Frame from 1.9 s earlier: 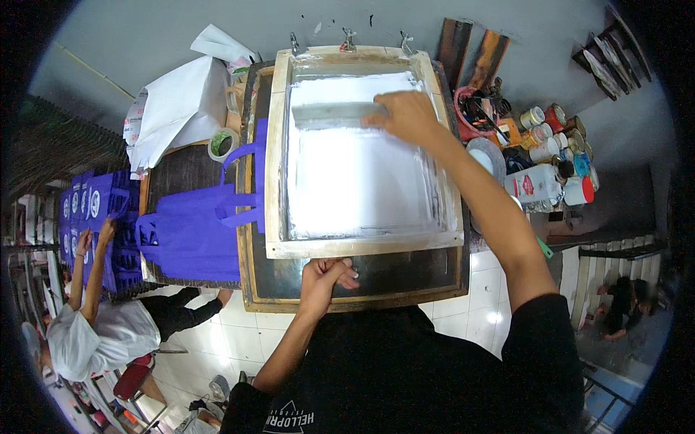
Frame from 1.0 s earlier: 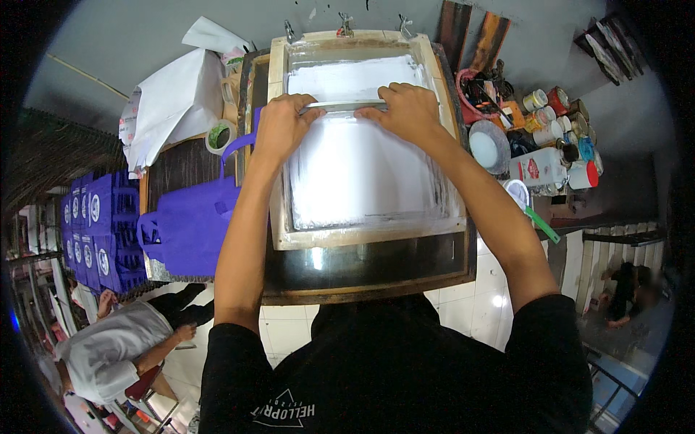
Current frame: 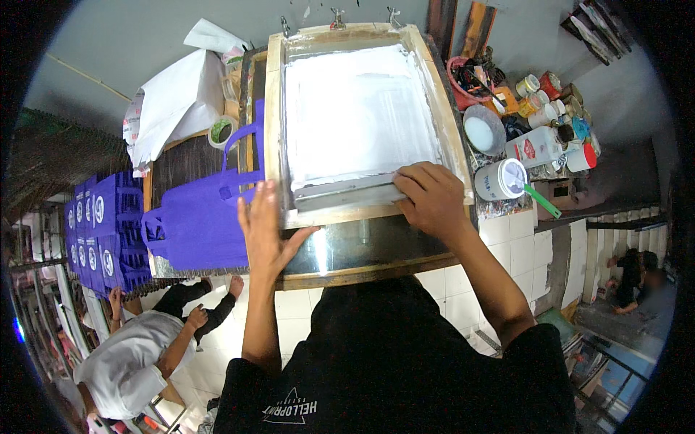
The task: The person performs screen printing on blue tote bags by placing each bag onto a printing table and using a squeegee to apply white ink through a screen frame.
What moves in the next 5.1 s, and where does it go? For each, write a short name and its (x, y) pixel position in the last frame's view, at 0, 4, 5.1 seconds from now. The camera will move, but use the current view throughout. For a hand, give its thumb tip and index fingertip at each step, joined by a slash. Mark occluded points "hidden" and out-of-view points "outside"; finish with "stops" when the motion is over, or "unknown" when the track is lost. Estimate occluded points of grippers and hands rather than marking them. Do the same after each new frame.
blue tote bag: (200, 225) (333, 143) (261, 153)
left hand: (312, 227)/(267, 185) (422, 117)/(393, 80) (362, 224)/(364, 236)

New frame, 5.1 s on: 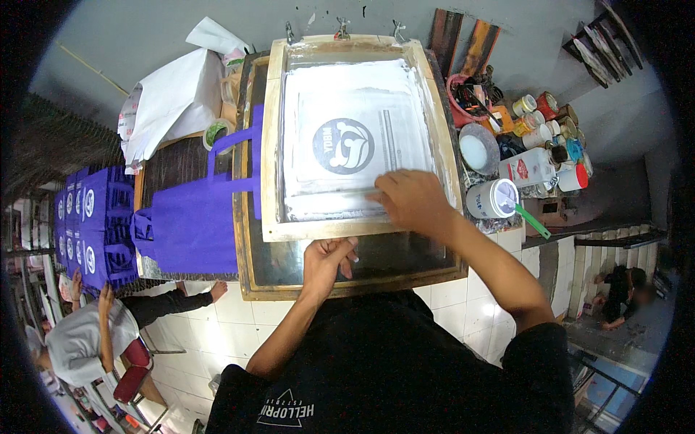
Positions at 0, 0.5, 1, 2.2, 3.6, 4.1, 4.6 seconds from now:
metal squeegee: (350, 196) (340, 65) (338, 96) (356, 195) hidden hidden hidden
wooden screen printing frame: (356, 136) (356, 137) (356, 139) (363, 129) (368, 1) hidden hidden
blue tote bag: (255, 163) (255, 163) (255, 163) (255, 163) (192, 205) (177, 234) (177, 234)
blue tote bag: (195, 230) (195, 230) (195, 230) (195, 230) hidden (237, 255) (189, 227)
left hand: (353, 239)/(355, 251) (338, 242)/(353, 238) (312, 109)/(309, 87) (299, 232)/(212, 194) (139, 236)/(138, 238) (256, 260)/(246, 232) (215, 221)/(228, 211)
right hand: (371, 196)/(383, 186) (358, 79)/(368, 66) (347, 106)/(370, 92) (406, 196)/(411, 186) outside unknown

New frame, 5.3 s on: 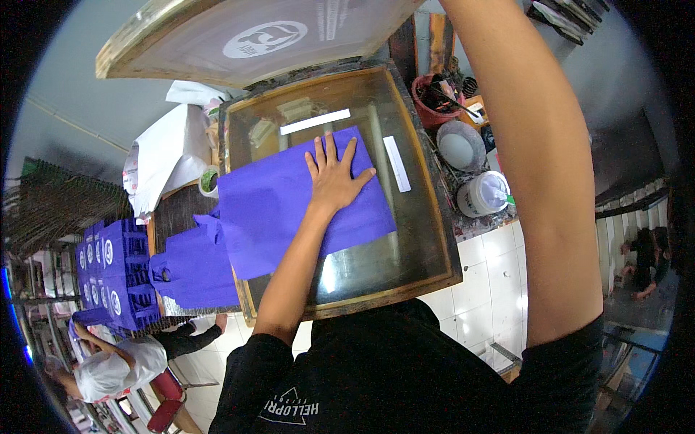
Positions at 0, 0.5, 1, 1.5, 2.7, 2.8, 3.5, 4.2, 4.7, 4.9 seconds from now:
metal squeegee: hidden hidden hidden (306, 180) (300, 103) (300, 103) (307, 133) (329, 233) (308, 195) (288, 136)
wooden screen printing frame: (271, 35) (268, 36) (265, 37) (320, 154) (330, 162) (330, 162) (323, 162) (323, 162) (302, 151) (294, 135)
blue tote bag: (304, 201) (312, 182) (313, 183) (208, 197) (208, 197) (208, 197) (208, 197) (208, 197) (208, 197) (265, 225)
left hand: (369, 174)/(347, 142) (388, 160)/(365, 126) (390, 155)/(362, 119) (304, 249)/(316, 252) (313, 266)/(330, 265) (312, 266)/(330, 264) (278, 142)/(275, 136) (300, 255)/(293, 237) (289, 249)/(225, 230) (272, 232)/(265, 215)

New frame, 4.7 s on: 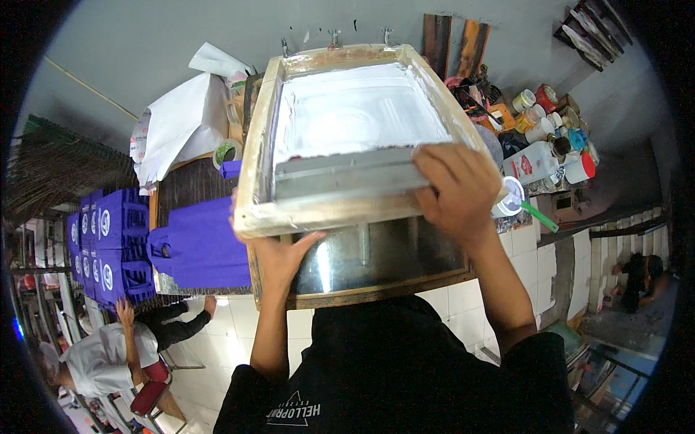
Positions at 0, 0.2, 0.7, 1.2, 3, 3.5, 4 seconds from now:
metal squeegee: (358, 174) (358, 110) outside hidden hidden hidden hidden
wooden screen printing frame: (353, 130) (351, 112) (319, 30) (353, 14) (316, 14) hidden hidden
blue tote bag: (232, 170) (313, 197) (332, 159) (246, 200) (80, 304) hidden hidden
blue tote bag: (206, 245) (206, 245) (206, 245) (206, 245) (331, 183) (343, 170) (341, 170)
left hand: (313, 231)/(247, 205) (297, 212)/(293, 193) (281, 192)/(237, 186) (187, 234)/(183, 228) (407, 161)/(385, 127) (417, 147)/(392, 115) (418, 141)/(392, 109)
right hand: (417, 180)/(422, 161) (419, 122)/(437, 111) outside outside outside unknown

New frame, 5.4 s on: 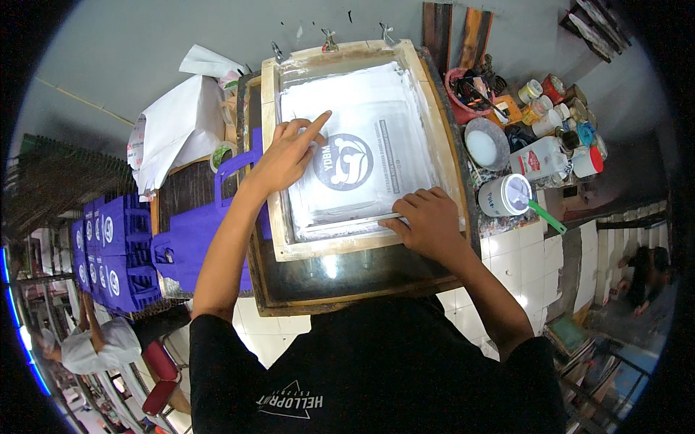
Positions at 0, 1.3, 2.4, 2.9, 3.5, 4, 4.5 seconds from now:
metal squeegee: (364, 221) (363, 221) (366, 223) (368, 209) (329, 62) (325, 134) (369, 152)
left hand: (306, 150)/(324, 109) (306, 145)/(315, 98) (335, 165)/(352, 133) (263, 168)/(245, 142) (235, 278)/(242, 285) (245, 266)/(265, 270) (244, 268)/(263, 272)
right hand: (386, 222)/(400, 213) (386, 223)/(401, 214) (385, 223)/(399, 215) (394, 205)/(409, 198) (341, 68)/(359, 52) (333, 132)/(345, 109) (397, 138)/(387, 127)

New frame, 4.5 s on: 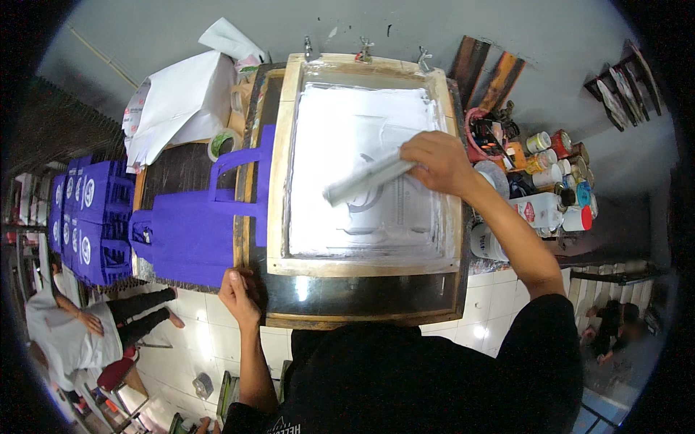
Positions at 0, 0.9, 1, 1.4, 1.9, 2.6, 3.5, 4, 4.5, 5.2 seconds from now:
metal squeegee: (380, 176) (370, 86) (383, 96) (425, 163) (430, 171) (370, 108) (361, 235) (365, 103) (364, 85) (362, 174)
left hand: (229, 271)/(248, 276) (230, 268)/(246, 278) (236, 264)/(248, 275) (264, 266)/(267, 271) (265, 266)/(271, 271) (258, 256)/(263, 264) (257, 250)/(249, 249) (208, 240)/(216, 247) (334, 85)/(329, 65) (329, 175)/(322, 164)
right hand: (411, 167)/(404, 156) (393, 99)/(407, 94) (401, 114)/(417, 113) (431, 189)/(447, 197) (423, 193)/(440, 209) (401, 126)/(405, 117) (385, 242)/(393, 236) (389, 107)/(396, 97) (387, 94)/(409, 86) (387, 185)/(414, 176)

